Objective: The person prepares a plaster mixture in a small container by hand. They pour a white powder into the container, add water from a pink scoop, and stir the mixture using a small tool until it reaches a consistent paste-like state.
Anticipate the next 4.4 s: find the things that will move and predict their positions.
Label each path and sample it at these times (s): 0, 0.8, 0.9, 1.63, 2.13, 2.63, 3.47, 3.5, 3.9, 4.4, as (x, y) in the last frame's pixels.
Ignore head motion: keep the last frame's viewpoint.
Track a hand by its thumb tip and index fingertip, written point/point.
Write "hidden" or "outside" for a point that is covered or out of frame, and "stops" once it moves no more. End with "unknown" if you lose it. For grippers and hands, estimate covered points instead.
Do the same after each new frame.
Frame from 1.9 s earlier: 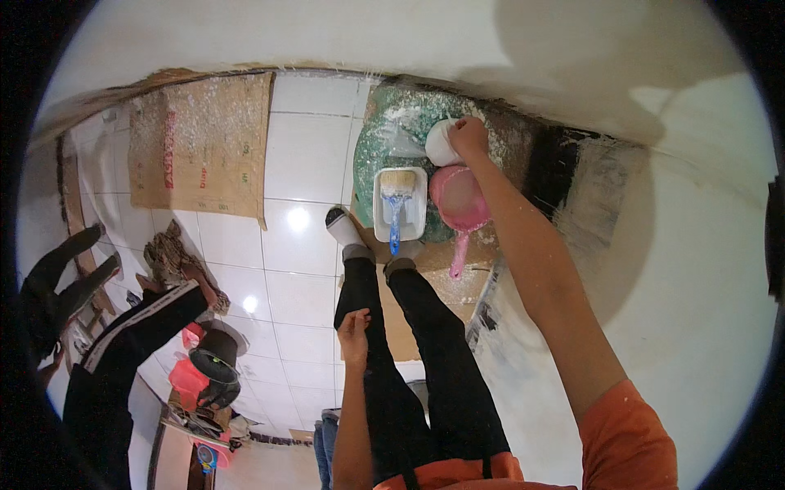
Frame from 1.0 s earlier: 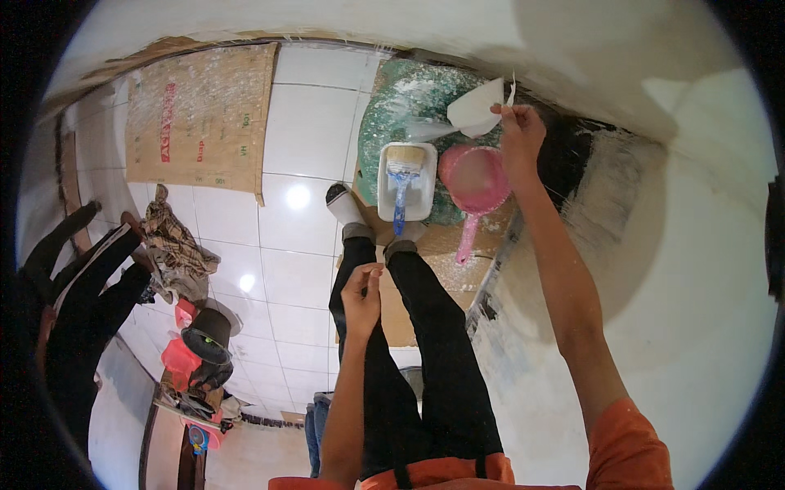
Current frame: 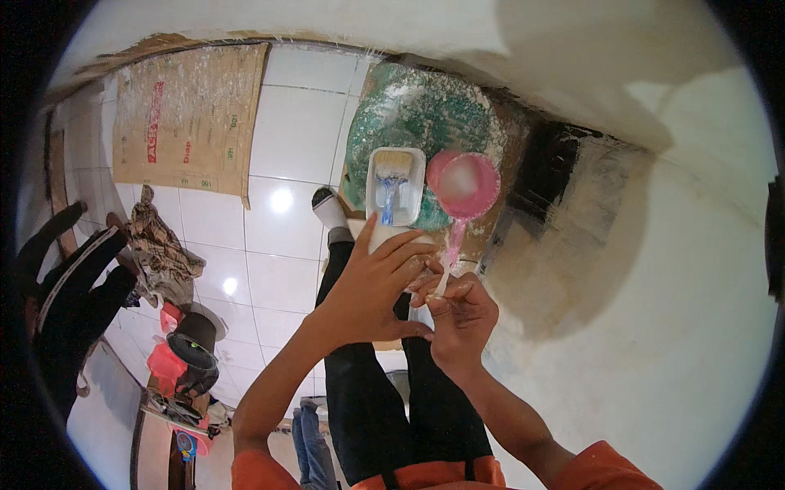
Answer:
plastic bag of white powder: (390, 238) (403, 287) (401, 287) (396, 267) (395, 246) (393, 243) (396, 232) stops
left hand: (427, 330)/(433, 267) (438, 277)/(439, 255) (423, 259)/(429, 254) (409, 237)/(415, 240) (411, 211)/(415, 214) (405, 213)/(409, 213) (402, 200)/(393, 179) (403, 200)/(393, 178) (403, 199)/(394, 179) (404, 200)/(404, 195)
right hand: (428, 289)/(441, 297) (423, 227)/(425, 231) (410, 218)/(412, 222) (403, 204)/(397, 206) (400, 183)/(394, 191) (394, 181)/(387, 190) (394, 169)/(389, 172) (394, 168)/(389, 171) (394, 166)/(387, 172) (392, 169)/(386, 178)

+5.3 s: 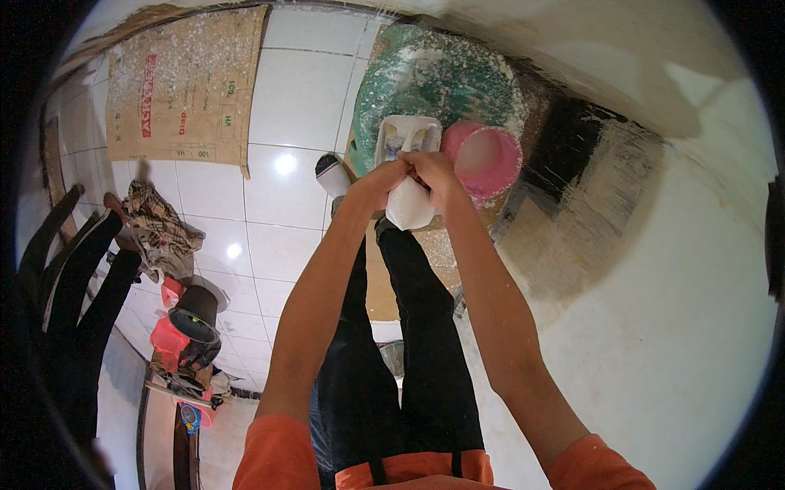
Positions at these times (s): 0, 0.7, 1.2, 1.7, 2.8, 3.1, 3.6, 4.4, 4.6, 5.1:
plastic bag of white powder: (410, 205) (412, 203) (412, 205) (411, 204) (410, 208) (412, 206) (415, 211) (411, 221) stops
left hand: (415, 162)/(424, 171) (417, 164)/(423, 167) (418, 169)/(426, 171) (423, 165)/(428, 163) (417, 176)/(417, 176) (425, 171)/(430, 167) (422, 179)/(412, 159) (417, 183)/(416, 176) (414, 179)/(411, 178) (412, 180)/(411, 184)

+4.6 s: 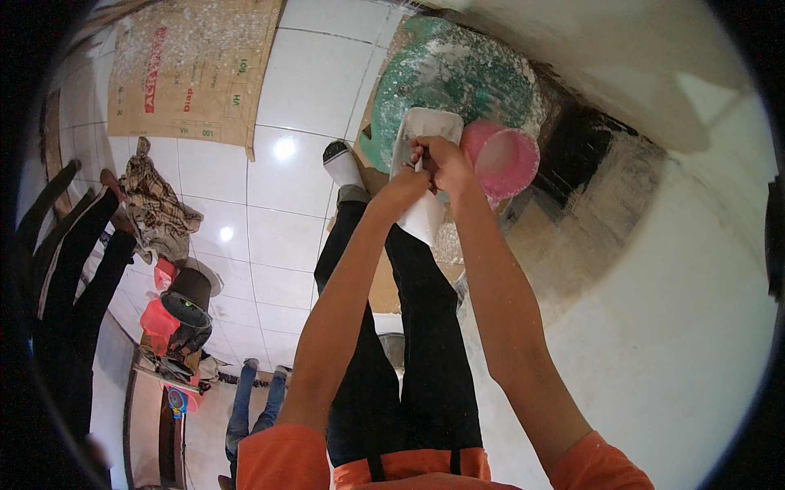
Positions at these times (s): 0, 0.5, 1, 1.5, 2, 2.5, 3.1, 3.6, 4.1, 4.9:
plastic bag of white powder: (423, 217) (421, 222) (422, 228) (424, 232) (422, 240) (418, 250) (415, 285) (521, 151) (497, 68) (501, 89)
left hand: (429, 173)/(425, 172) (428, 175)/(425, 179) (428, 179)/(431, 199) (430, 188)/(431, 201) (426, 197)/(429, 213) (428, 201)/(431, 219) (430, 256)/(428, 255) (511, 219)/(549, 167) (293, 242)/(294, 231) (311, 241)/(311, 233)
right hand: (417, 141)/(412, 145) (416, 138)/(413, 142) (419, 138)/(414, 145) (418, 138)/(413, 143) (422, 135)/(416, 142) (440, 143)/(426, 149) (461, 220)/(449, 230) (587, 225)/(582, 222) (535, 43)/(528, 50) (535, 81)/(532, 92)

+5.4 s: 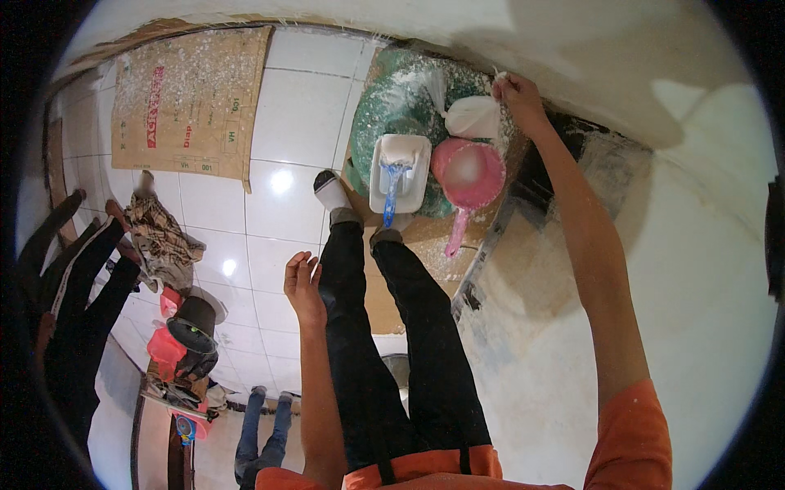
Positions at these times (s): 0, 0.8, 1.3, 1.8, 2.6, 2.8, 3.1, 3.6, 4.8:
pink water scoop: (472, 176) (472, 176) (472, 176) (479, 179) (483, 185) (482, 191) (468, 192) (448, 187) (443, 193)
right hand: (499, 81)/(494, 89) (509, 121)/(502, 111) (501, 206)/(494, 207) (459, 213)/(443, 214) (462, 220)/(458, 229) (467, 227)/(466, 237) (454, 229)/(455, 242) (441, 227)/(439, 233) (436, 230)/(434, 231)

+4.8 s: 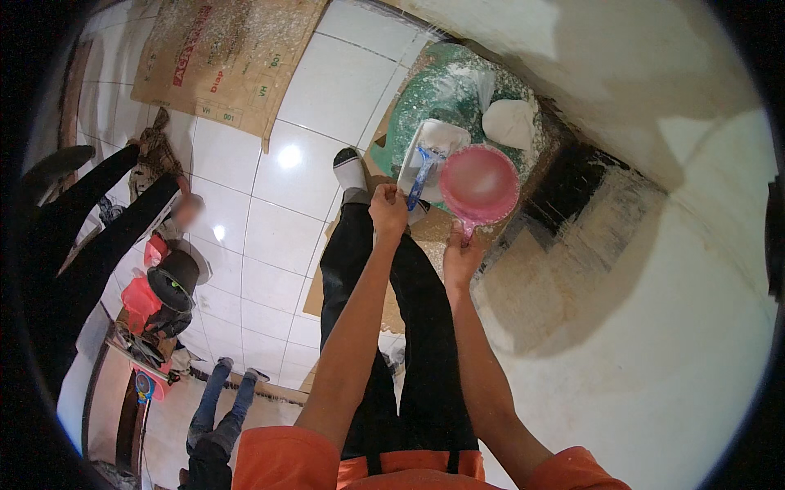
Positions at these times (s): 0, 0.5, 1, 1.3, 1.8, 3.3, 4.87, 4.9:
pink water scoop: (478, 185) (477, 191) (478, 191) (498, 197) (494, 193) (496, 186) hidden hidden
white rectangular plastic tray: (430, 159) (430, 159) (434, 159) (433, 161) (435, 165) (420, 179) hidden hidden
blue-handled paintbrush: (424, 169) (424, 169) (424, 169) (423, 169) (427, 176) (411, 190) hidden hidden
left hand: (398, 190)/(395, 189) (399, 188)/(396, 187) (405, 180)/(399, 168) (396, 177)/(396, 165) (401, 185)/(402, 174) (380, 199)/(381, 190) unknown
right hand: (456, 224)/(453, 225) (455, 229)/(455, 231) (456, 230)/(454, 235) (475, 231)/(472, 247) (470, 227)/(469, 239) (472, 220)/(473, 230) unknown

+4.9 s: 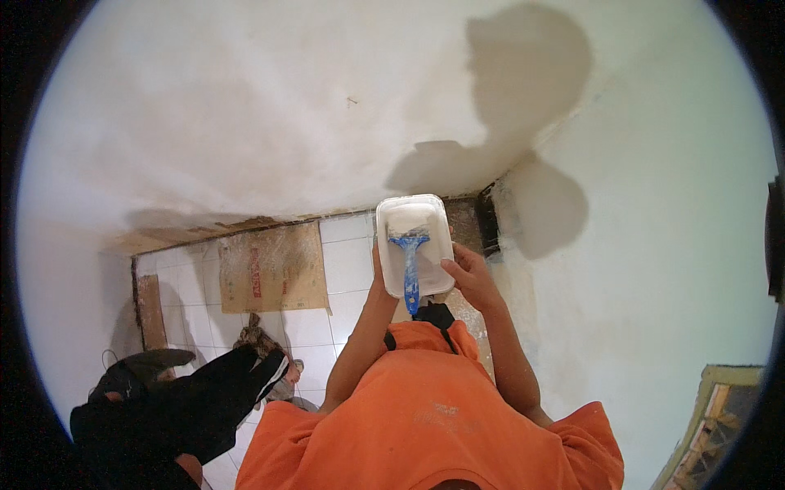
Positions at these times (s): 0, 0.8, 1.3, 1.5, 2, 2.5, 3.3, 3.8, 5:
white rectangular plastic tray: (415, 244) (425, 249) (442, 257) (446, 257) (430, 254) (431, 265) (419, 255) (422, 254) (424, 250)
blue-handled paintbrush: (410, 260) (419, 273) (456, 228) (450, 229) (441, 271) (441, 249) (420, 277) (427, 257) (422, 277)
left hand: (390, 225)/(424, 212) (394, 223)/(422, 219) (414, 227)/(441, 225) (418, 225)/(444, 222) (403, 225)/(429, 222) (404, 228)/(435, 226) (390, 230)/(420, 227) (397, 223)/(427, 224) (394, 223)/(425, 223)
right hand: (443, 263)/(438, 245) (432, 268)/(425, 254) (458, 238)/(460, 227) (452, 241)/(454, 230) (438, 282)/(439, 276) (443, 260)/(442, 254) (428, 284)/(424, 270) (432, 269)/(432, 264) (428, 287)/(423, 279)

